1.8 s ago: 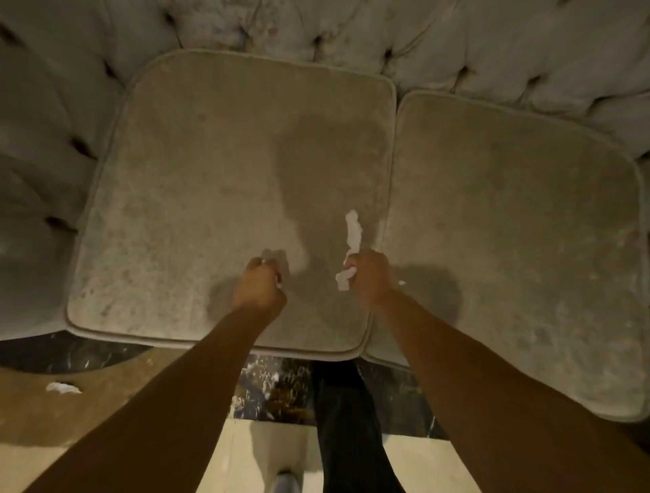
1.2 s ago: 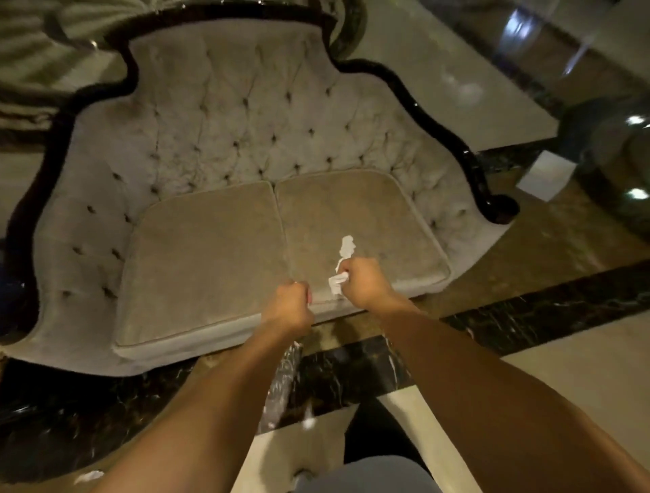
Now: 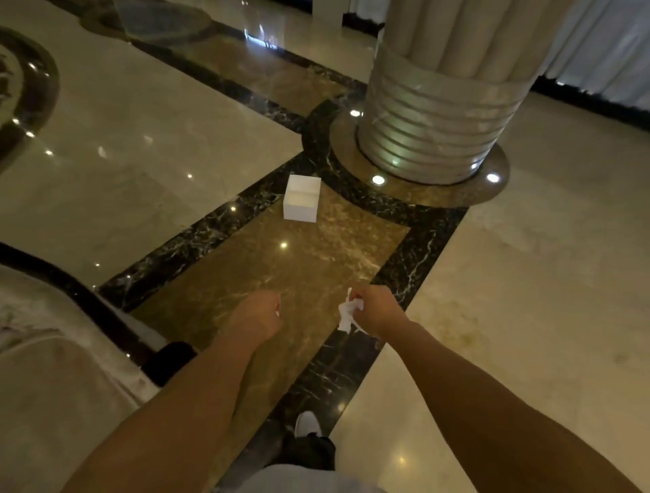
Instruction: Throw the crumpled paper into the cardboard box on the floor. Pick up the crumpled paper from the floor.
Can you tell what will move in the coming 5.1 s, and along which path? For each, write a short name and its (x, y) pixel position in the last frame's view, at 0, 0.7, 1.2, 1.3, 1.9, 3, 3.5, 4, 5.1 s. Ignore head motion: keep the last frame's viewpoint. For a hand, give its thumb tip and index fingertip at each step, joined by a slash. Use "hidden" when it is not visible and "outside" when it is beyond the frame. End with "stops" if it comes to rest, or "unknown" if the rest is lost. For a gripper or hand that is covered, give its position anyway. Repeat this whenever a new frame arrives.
crumpled white paper wad: (278, 312) (328, 148) hidden hidden hidden hidden hidden hidden hidden
long crumpled white paper strip: (348, 312) (364, 158) (329, 118) (326, 114) (305, 167) hidden hidden hidden hidden
left hand: (273, 312)/(276, 315) (329, 153)/(327, 155) (308, 120)/(307, 122) (303, 120)/(302, 122) (298, 173)/(297, 173) (307, 116)/(303, 118) (333, 153)/(317, 152) (405, 374)/(392, 392) unknown
right hand: (356, 305)/(350, 306) (368, 153)/(363, 152) (332, 116)/(331, 119) (330, 112)/(328, 115) (303, 163)/(302, 163) (310, 113)/(308, 116) (321, 131)/(313, 133) (380, 346)/(364, 352) unknown

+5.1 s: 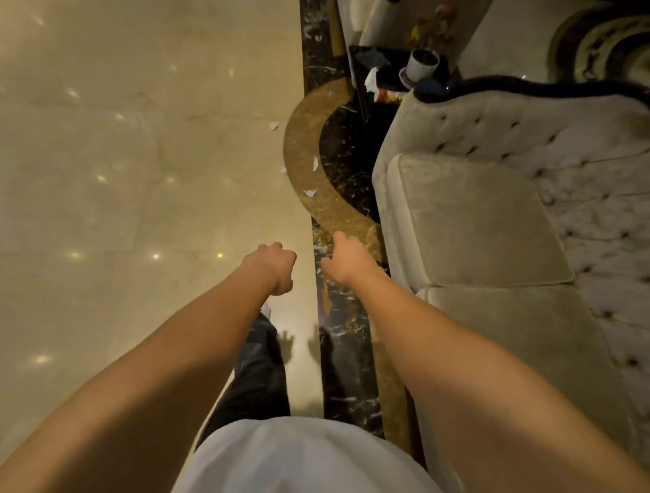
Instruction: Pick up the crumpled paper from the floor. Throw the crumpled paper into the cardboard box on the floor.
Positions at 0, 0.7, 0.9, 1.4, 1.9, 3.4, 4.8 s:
small crumpled white paper: (310, 192) (310, 192) (310, 192) (310, 192) (304, 186) (425, 125) hidden
small crumpled white paper: (283, 171) (283, 171) (283, 171) (283, 171) (287, 175) (398, 101) hidden
left hand: (284, 277)/(287, 263) (291, 124)/(292, 126) (291, 137)/(291, 140) (285, 174)/(288, 169) (287, 170)/(287, 173) (400, 98)/(397, 100) unknown
right hand: (326, 258)/(336, 244) (325, 116)/(331, 120) (321, 135)/(326, 136) (300, 183)/(308, 180) (306, 187)/(303, 187) (419, 125)/(425, 122) unknown

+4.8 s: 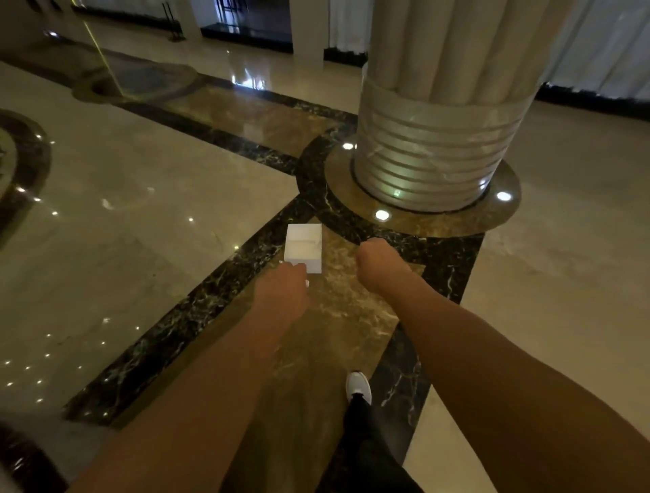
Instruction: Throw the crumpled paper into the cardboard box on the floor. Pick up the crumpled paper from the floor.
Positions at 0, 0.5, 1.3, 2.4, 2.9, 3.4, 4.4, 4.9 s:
right hand: (361, 263)/(358, 263) (320, 175)/(319, 172) (298, 204)/(298, 206) (278, 173)/(284, 172) (256, 129)/(255, 124) (260, 151)/(248, 145) outside unknown

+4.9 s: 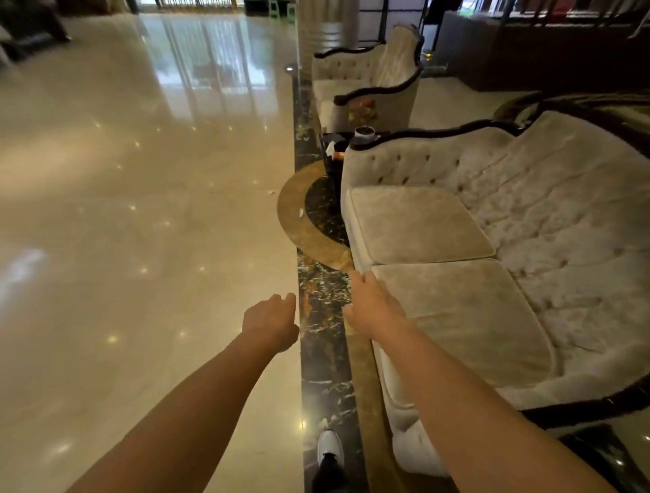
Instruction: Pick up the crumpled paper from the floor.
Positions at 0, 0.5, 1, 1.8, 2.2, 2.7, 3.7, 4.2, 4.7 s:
narrow crumpled white paper: (302, 212) (302, 212) (302, 212) (302, 212) (302, 212) (302, 212) (279, 134) (277, 101) (307, 104)
left hand: (296, 323)/(289, 304) (253, 232)/(248, 227) (247, 152)/(244, 151) (261, 133)/(259, 136) (271, 161)/(269, 164) (272, 195)/(278, 191) (265, 129)/(267, 131) (258, 95)/(260, 95) (286, 105)/(289, 104)
right hand: (346, 302)/(350, 274) (293, 211)/(291, 198) (272, 139)/(275, 130) (280, 132)/(284, 131) (281, 158)/(287, 160) (294, 205)/(300, 206) (278, 132)/(278, 130) (275, 98)/(276, 99) (296, 100)/(306, 102)

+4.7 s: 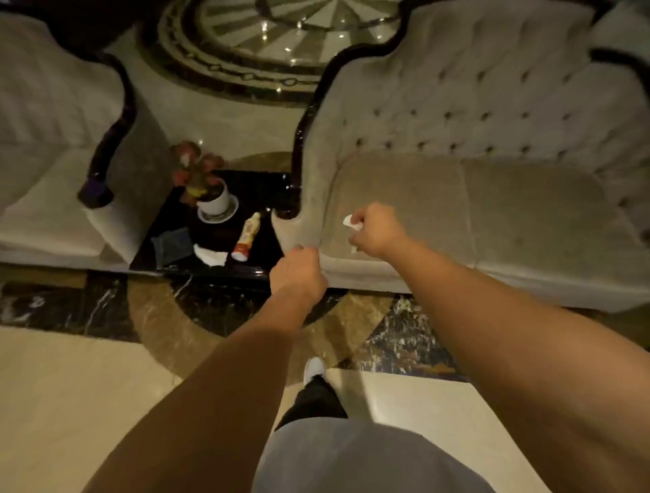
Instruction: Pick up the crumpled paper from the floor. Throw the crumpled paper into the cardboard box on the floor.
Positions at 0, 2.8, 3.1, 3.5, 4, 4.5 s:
narrow crumpled white paper: (351, 224) outside outside outside hidden hidden
left hand: (316, 271)/(316, 264) outside outside outside outside outside
right hand: (353, 238)/(356, 222) outside outside outside outside outside

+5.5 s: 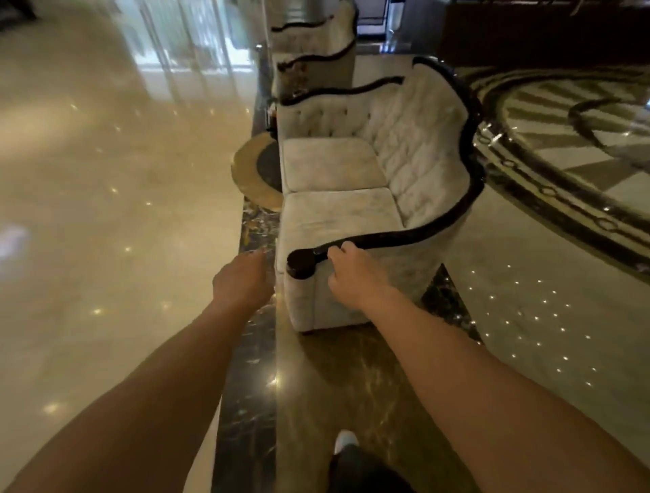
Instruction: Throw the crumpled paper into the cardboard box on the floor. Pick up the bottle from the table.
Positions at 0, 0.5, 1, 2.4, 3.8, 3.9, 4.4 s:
large white tissue: hidden hidden (271, 109) (271, 109) (258, 76) (253, 66) (232, 56)
yellow and red drink bottle: hidden hidden (278, 112) (278, 112) (261, 72) (250, 65) (216, 54)
left hand: (268, 277)/(264, 271) (226, 214)/(219, 212) (168, 153)/(166, 152) (231, 73)/(231, 71) (251, 80)/(257, 79) (245, 70)/(251, 70) (225, 58)/(231, 60)
right hand: (333, 268)/(329, 251) (276, 200)/(274, 193) (207, 144)/(210, 131) (246, 71)/(249, 66) (259, 75)/(266, 76) (249, 69)/(256, 69) (219, 60)/(219, 56)

